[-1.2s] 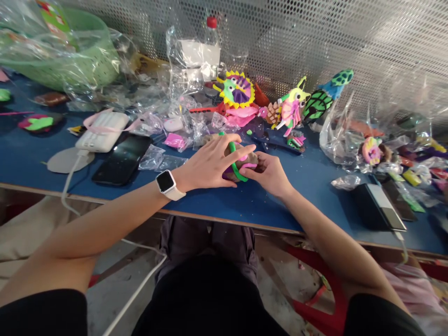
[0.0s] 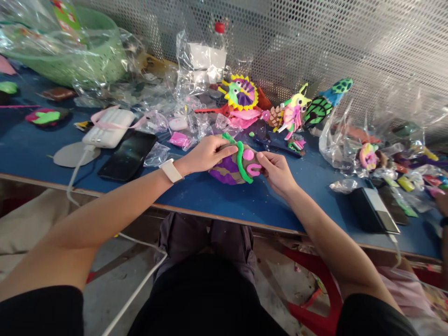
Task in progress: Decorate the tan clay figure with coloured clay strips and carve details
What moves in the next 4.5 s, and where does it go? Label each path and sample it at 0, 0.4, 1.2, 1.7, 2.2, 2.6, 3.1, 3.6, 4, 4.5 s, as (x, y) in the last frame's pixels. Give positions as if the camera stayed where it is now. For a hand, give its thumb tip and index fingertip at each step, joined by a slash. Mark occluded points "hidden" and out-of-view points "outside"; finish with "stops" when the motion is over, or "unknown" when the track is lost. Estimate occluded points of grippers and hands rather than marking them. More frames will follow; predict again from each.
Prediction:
tan clay figure with purple, green and pink decorations: (236, 165) (239, 163) (243, 164) (240, 173) (237, 175) stops
green clay in small clear bag: (227, 137) (227, 137) (228, 139) (226, 139) (225, 140) (225, 140) (228, 139) (223, 138) (231, 123) (230, 123)
pink clay in small clear bag: (180, 139) (180, 139) (180, 139) (184, 139) (187, 140) (222, 128) (198, 130) (178, 131) stops
left hand: (244, 148)/(219, 157) (241, 143)/(214, 157) (235, 159)/(233, 150) (219, 141)/(219, 140) (176, 142)/(187, 141) (218, 134)/(229, 119) (203, 129)/(206, 117) (222, 146)/(224, 134) (236, 121)/(234, 117) (237, 123)/(232, 117)
right hand: (256, 152)/(253, 164) (261, 150)/(257, 162) (258, 153)/(254, 157) (246, 171)/(250, 166) (242, 166)/(247, 165) (239, 143)/(240, 136) (240, 148)/(239, 144) (232, 142)/(225, 143) (242, 120)/(241, 130) (244, 119)/(244, 125)

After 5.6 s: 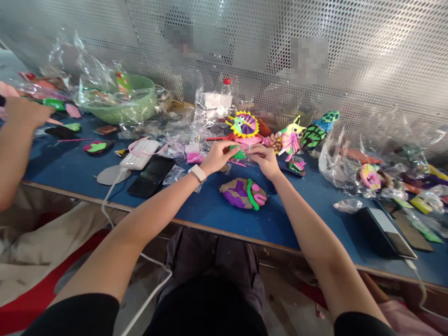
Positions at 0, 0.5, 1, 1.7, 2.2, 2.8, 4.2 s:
green clay in small clear bag: (238, 153) (236, 154) (235, 155) (227, 142) (234, 151) (235, 152) (229, 153)
left hand: (243, 147)/(241, 150) (243, 148)/(240, 152) (242, 147)/(239, 152) (227, 135)/(226, 138) (237, 145)/(236, 147) (240, 147)/(237, 150) (241, 150)/(241, 149)
right hand: (247, 156)/(245, 156) (241, 160)/(243, 159) (241, 159)/(240, 159) (264, 140)/(266, 143) (243, 151)/(243, 151) (241, 156)/(240, 154) (242, 148)/(244, 147)

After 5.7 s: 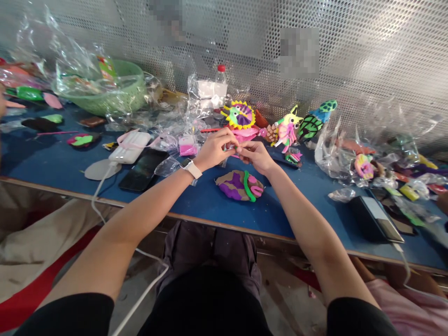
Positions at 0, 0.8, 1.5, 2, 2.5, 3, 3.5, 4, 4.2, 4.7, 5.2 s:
left hand: (241, 148)/(238, 147) (239, 149)/(242, 147) (240, 149)/(240, 148) (241, 152)/(241, 150) (241, 151)/(239, 148) (242, 152)/(240, 150) (241, 151)/(244, 153) (241, 154)/(244, 157) (241, 155)/(243, 158) stops
right hand: (235, 149)/(235, 151) (237, 148)/(239, 151) (236, 150)/(238, 151) (236, 152)/(239, 152) (236, 151)/(238, 152) (235, 151)/(239, 152) (250, 161)/(253, 162) (253, 175)/(250, 175) (252, 179)/(249, 178) (250, 180)/(249, 177) (254, 178)/(250, 181)

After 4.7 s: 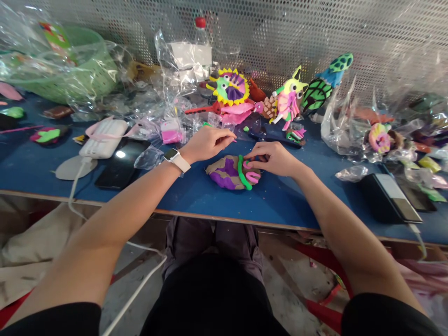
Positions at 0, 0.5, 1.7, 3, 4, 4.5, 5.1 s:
tan clay figure with purple, green and pink decorations: (234, 173) (234, 173) (233, 174) (242, 149) (245, 147) (246, 145) (256, 129)
tiny green clay dot: (247, 163) hidden hidden hidden (257, 138) (257, 134) (266, 120)
left hand: (232, 140)/(235, 142) (232, 141)/(235, 144) (234, 173)/(230, 161) (251, 152)/(241, 143) (249, 145)/(230, 148) (248, 141)/(230, 146) (240, 139)/(238, 130)
right hand: (244, 166)/(243, 162) (249, 163)/(244, 168) (250, 165)/(244, 170) (249, 141)/(249, 142) (256, 134)/(252, 134) (258, 135)/(255, 138) (271, 122)/(271, 131)

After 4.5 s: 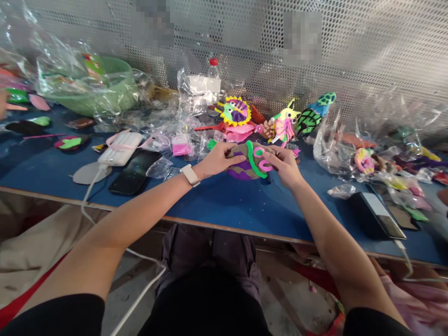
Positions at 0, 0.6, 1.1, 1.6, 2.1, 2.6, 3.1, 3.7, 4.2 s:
tan clay figure with purple, green and pink decorations: (249, 161) (257, 148) (244, 143) (253, 156) (250, 161) (246, 169) (243, 175) (237, 180) (237, 176)
tiny green clay dot: (259, 152) (266, 141) hidden hidden hidden hidden hidden hidden hidden
left hand: (251, 157)/(235, 160) (243, 155)/(242, 147) (255, 168)/(244, 160) (250, 172)/(245, 163) (244, 166)/(238, 167) (240, 174)/(240, 167) (238, 178)/(243, 168) (211, 160)/(216, 152) (210, 160)/(215, 155)
right hand: (259, 152)/(257, 154) (270, 142)/(270, 150) (244, 172)/(240, 156) (268, 144)/(263, 140) (259, 154)/(260, 153) (250, 168)/(257, 166) (251, 176)/(255, 174) (229, 197)/(220, 182) (225, 205)/(216, 187)

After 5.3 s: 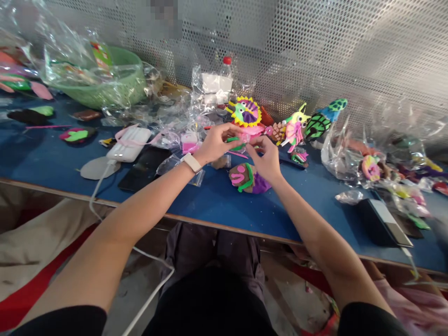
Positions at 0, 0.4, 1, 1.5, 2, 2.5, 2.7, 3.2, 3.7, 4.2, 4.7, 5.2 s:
green clay in small clear bag: (236, 144) (242, 145) (245, 149) (243, 150) (243, 152) (227, 134) (225, 146) hidden hidden hidden hidden (229, 154)
small pinch of green clay: hidden hidden hidden hidden hidden (258, 142) (256, 141) (251, 146) (250, 143) (249, 146) (249, 147) (265, 137)
left hand: (247, 143)/(242, 135) (246, 133)/(242, 138) (253, 136)/(246, 146) (247, 133)/(233, 151) (250, 136)/(235, 156) (226, 114)/(215, 134) (230, 132)/(217, 145) (253, 155)/(256, 140) (254, 146)/(256, 142) (256, 151)/(255, 145) (252, 153)/(254, 148) (242, 132)/(243, 132)
right hand: (245, 143)/(246, 144) (248, 141)/(249, 147) (248, 147)/(246, 148) (242, 155)/(242, 149) (244, 155)/(243, 156) (263, 138)/(260, 136) (257, 142)/(255, 138) (252, 142)/(249, 140) (253, 144)/(248, 141) (254, 145)/(251, 144) (251, 146)/(247, 153) (266, 133)/(262, 134)

